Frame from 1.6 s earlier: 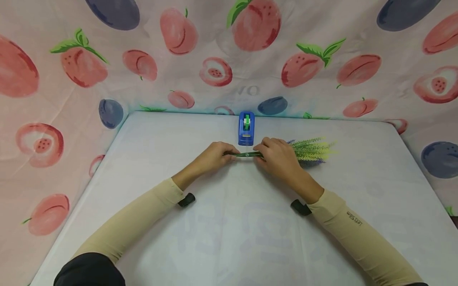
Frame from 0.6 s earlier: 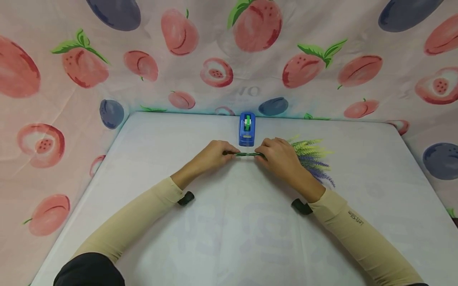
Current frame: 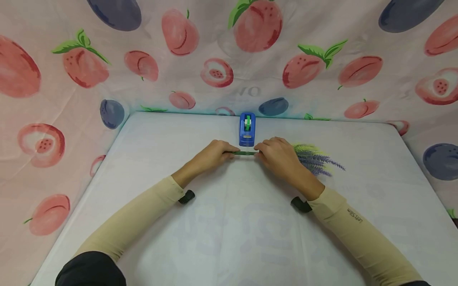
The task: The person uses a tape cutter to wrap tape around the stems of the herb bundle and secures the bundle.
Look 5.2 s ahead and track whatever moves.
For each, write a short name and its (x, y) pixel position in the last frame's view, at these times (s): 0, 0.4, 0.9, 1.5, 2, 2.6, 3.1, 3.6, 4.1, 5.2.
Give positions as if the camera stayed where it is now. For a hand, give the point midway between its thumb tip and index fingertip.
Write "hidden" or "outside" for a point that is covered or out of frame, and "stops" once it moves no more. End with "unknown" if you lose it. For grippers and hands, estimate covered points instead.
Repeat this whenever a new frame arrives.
purple and yellow-green herb bundle: (300, 157) (300, 156) (299, 152) stops

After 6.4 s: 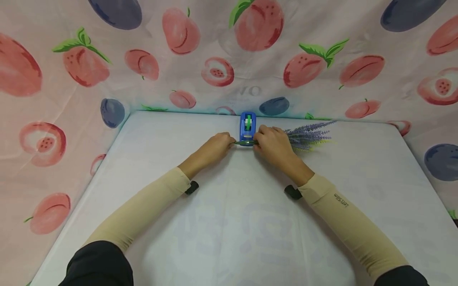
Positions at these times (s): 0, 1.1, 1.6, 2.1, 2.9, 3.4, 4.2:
left hand: (235, 145) (242, 139) (243, 139) (243, 139) (244, 140) (243, 140) (233, 150)

